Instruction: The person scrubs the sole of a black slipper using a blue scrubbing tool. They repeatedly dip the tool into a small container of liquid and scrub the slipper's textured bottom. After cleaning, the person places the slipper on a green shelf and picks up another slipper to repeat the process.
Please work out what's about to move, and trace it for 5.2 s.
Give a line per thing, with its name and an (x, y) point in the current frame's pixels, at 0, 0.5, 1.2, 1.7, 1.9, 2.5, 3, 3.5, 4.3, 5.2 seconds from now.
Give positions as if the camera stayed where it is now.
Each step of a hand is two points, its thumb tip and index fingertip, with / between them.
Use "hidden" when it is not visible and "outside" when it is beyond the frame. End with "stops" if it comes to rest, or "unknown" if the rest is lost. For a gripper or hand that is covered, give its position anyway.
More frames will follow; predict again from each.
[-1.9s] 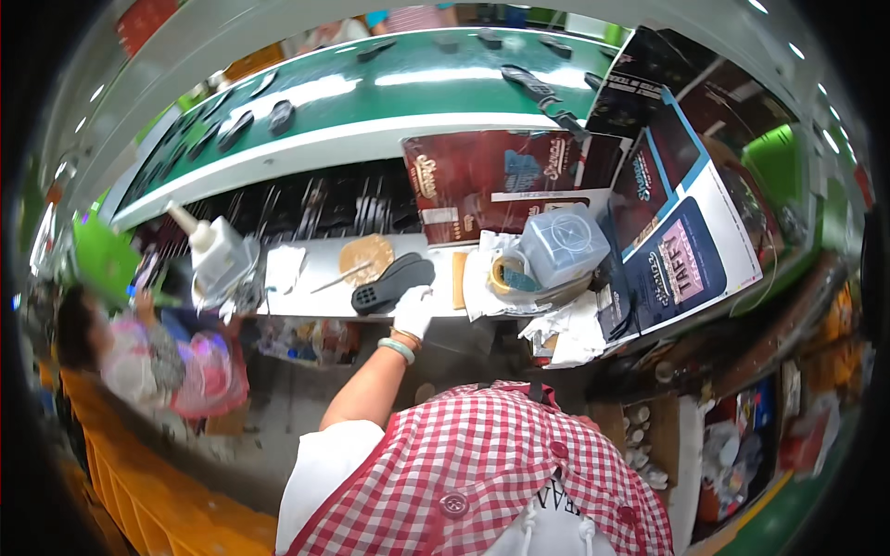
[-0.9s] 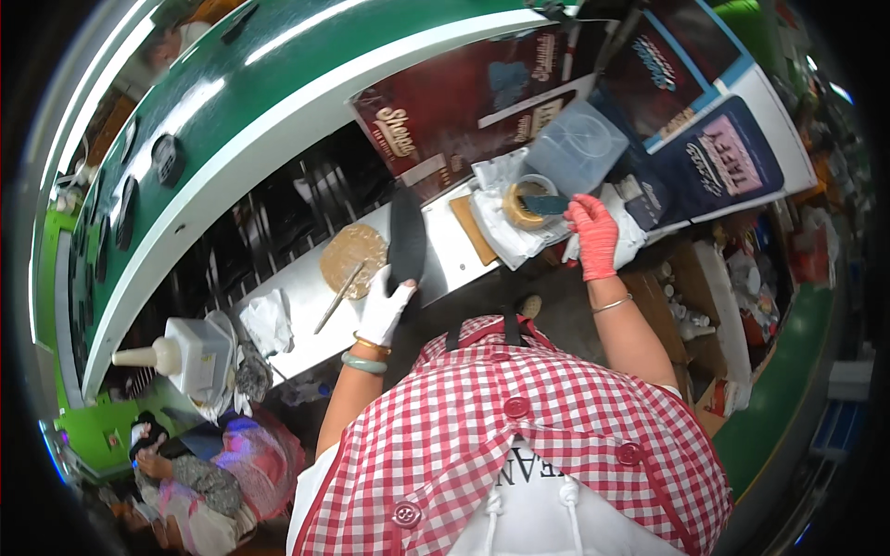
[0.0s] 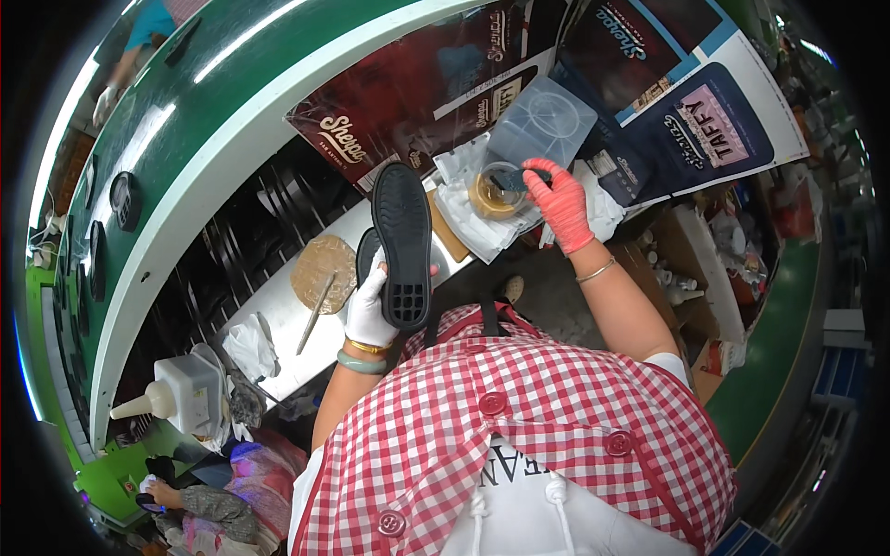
black slipper sole: (403, 243) (405, 256) (408, 250) (404, 224) (403, 200) (421, 181) (455, 259) (441, 300) (362, 256) (376, 272)
blue scrubbing brush: (519, 179) (515, 191) (448, 224) (446, 230) (447, 229) (450, 256) (445, 274) (424, 297) (528, 185) (490, 197)
left hand: (381, 262)/(403, 240) (375, 267)/(401, 248) (343, 271)/(408, 246) (336, 241)/(408, 215) (338, 217)/(402, 187) (357, 188)/(425, 164) (405, 201)/(476, 219) (440, 250)/(473, 263) (373, 284)/(385, 240) (400, 246)/(368, 219)
right hand: (527, 175)/(526, 167) (528, 186)/(525, 181) (484, 199)/(471, 194) (480, 206)/(465, 204) (484, 207)/(469, 202) (484, 230)/(470, 227) (454, 229)/(447, 241) (417, 278)/(413, 280) (558, 169)/(553, 166) (530, 179)/(515, 179)

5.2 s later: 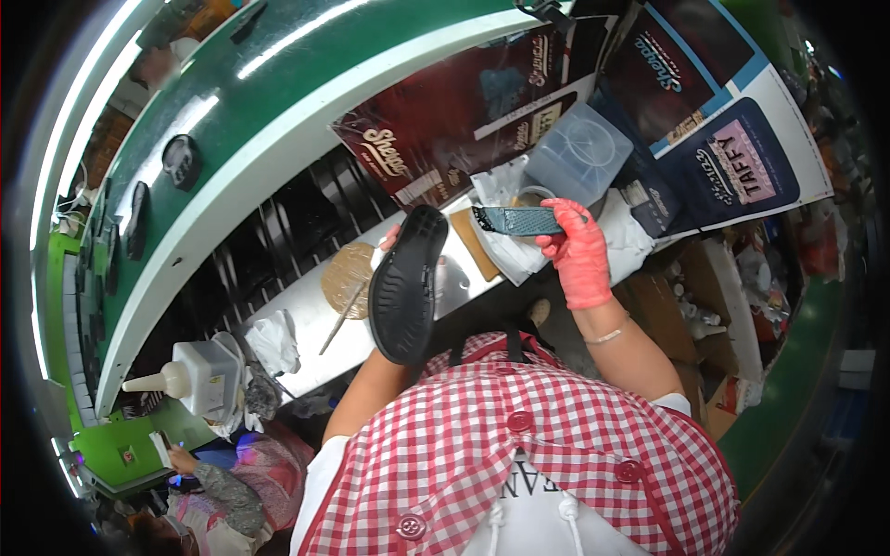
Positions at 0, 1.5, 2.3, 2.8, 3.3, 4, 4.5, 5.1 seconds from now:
black slipper sole: (407, 284) (414, 262) (425, 241) (445, 249) (458, 285) (479, 307) (480, 308) (471, 250)
blue scrubbing brush: (523, 221) (491, 212) (471, 281) (466, 317) (457, 308) (465, 288) (494, 280) (554, 232)
left hand: (433, 260)/(404, 232) (373, 213)/(403, 184) (393, 185)/(412, 163) (487, 236)/(467, 192) (525, 316)/(526, 276) (529, 358)/(533, 286) (520, 366)/(539, 287) (490, 279)/(505, 254)
right hand: (563, 206)/(549, 205) (540, 201)/(516, 190) (516, 257)/(491, 256) (508, 291)/(483, 289) (498, 282)/(479, 281) (488, 242)/(469, 255) (510, 224)/(498, 248) (586, 180)/(567, 200)

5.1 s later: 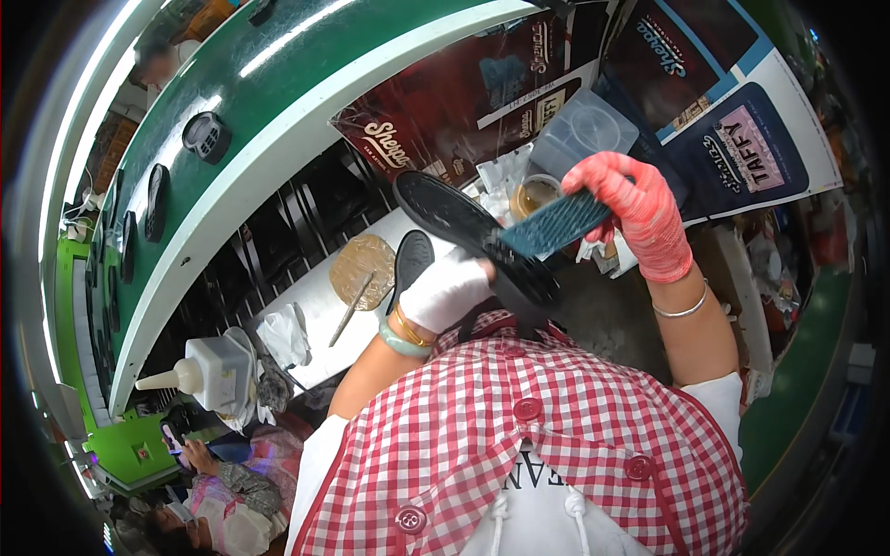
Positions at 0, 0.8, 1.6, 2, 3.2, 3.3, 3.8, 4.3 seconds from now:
black slipper sole: (476, 240) (462, 219) (444, 71) outside hidden hidden hidden hidden
black slipper sole: (412, 263) (412, 263) (412, 263) (412, 263) (434, 283) (431, 279) (423, 261) (419, 252)
blue scrubbing brush: (558, 222) (499, 208) (687, 146) (664, 166) (553, 205) (554, 210) (476, 240) (473, 258)
left hand: (494, 270)/(510, 243) (391, 236)/(478, 250) (441, 99)/(477, 92) (461, 154)/(470, 140) (409, 298)/(449, 296) (403, 291)/(438, 286) (361, 275)/(443, 258) (362, 258)/(447, 240)
right hand: (589, 169)/(570, 189) (529, 185)/(512, 189) (714, 214)/(705, 171) (716, 210)/(704, 178) (567, 200)/(564, 196) (572, 200)/(567, 199) (519, 215)/(502, 208) (506, 234)/(491, 229)

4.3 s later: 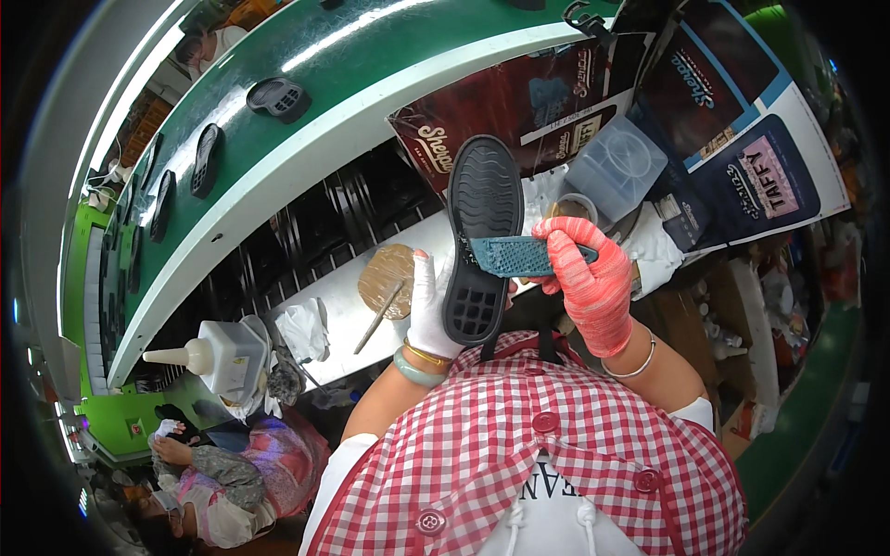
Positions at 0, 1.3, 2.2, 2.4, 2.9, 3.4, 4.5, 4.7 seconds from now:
black slipper sole: (481, 239) (513, 302) (510, 307) (479, 272) (449, 292) (456, 265) (476, 246) (486, 247)
blue scrubbing brush: (521, 256) (513, 301) (543, 294) (592, 228) (584, 228) (566, 233) (548, 224) (560, 195)
left hand: (408, 250)/(490, 243) (491, 238)/(540, 259) (473, 249)/(519, 290) (455, 271)/(482, 267) (486, 291)/(461, 245) (480, 240)/(460, 210) (427, 192)/(454, 165) (434, 196)/(470, 162)
right hand: (555, 236)/(539, 231) (519, 273)/(512, 275) (567, 268)/(561, 270) (617, 208)/(607, 210) (594, 224)/(593, 220) (606, 218)/(591, 220) (594, 213)/(572, 201) (609, 184)/(585, 170)

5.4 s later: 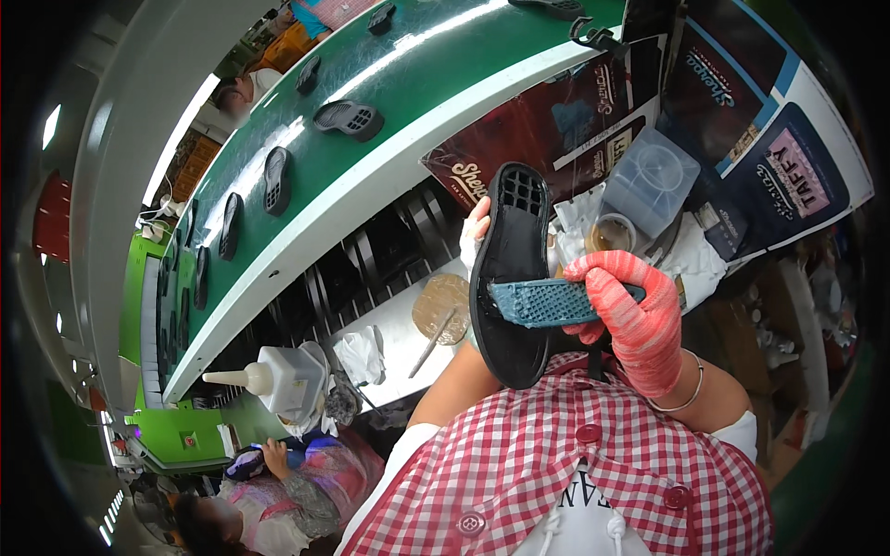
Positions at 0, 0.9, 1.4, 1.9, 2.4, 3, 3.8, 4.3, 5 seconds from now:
black slipper sole: (512, 274) (543, 296) (550, 320) (562, 322) (522, 274) (530, 289) (532, 278) (536, 252) (478, 28)
black slipper sole: (348, 120) (348, 120) (348, 120) (348, 120) (348, 120) (348, 120) (348, 120) (348, 120) (364, 91)
blue scrubbing brush: (555, 302) (545, 328) (534, 305) (553, 297) (573, 234) (564, 248) (565, 285) (584, 283) (680, 249)
left hand: (476, 215)/(501, 194) (554, 287)/(569, 252) (600, 361)/(586, 317) (588, 376)/(596, 306) (492, 295)/(534, 292) (485, 314)/(537, 319) (494, 302)/(539, 305) (502, 268)/(542, 263) (405, 88)/(373, 86)
right hand: (596, 274)/(574, 274) (580, 302)/(562, 302) (554, 268)/(542, 273) (567, 253)/(560, 267) (618, 205)/(597, 208) (596, 226)/(580, 227) (591, 254)/(577, 267) (631, 252)/(612, 258) (728, 246)/(708, 236)

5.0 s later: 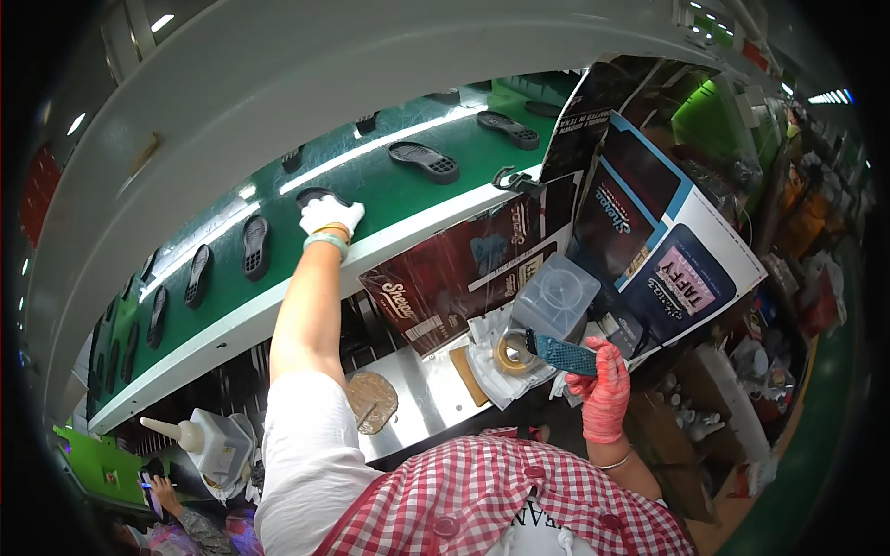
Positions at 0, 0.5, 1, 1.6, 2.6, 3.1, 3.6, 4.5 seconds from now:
black slipper sole: (323, 199) (314, 268) (416, 400) (425, 393) (446, 360) (474, 385) (477, 432) (467, 416)
blue scrubbing brush: (566, 356) (533, 356) (526, 351) (469, 375) (461, 406) (467, 423) (453, 428) (499, 398)
left hand: (356, 205)/(331, 196) (340, 322)/(328, 273) (414, 427)/(421, 398) (376, 399)/(420, 386) (389, 367)/(441, 351) (418, 371)/(469, 368) (458, 384)/(491, 410) (447, 399)/(469, 404)
right hand: (608, 350)/(592, 343) (555, 351)/(549, 347) (537, 344)/(536, 342) (498, 356)/(487, 355) (484, 389)/(473, 389) (487, 402)/(478, 404) (453, 413)/(457, 410) (519, 379)/(515, 383)

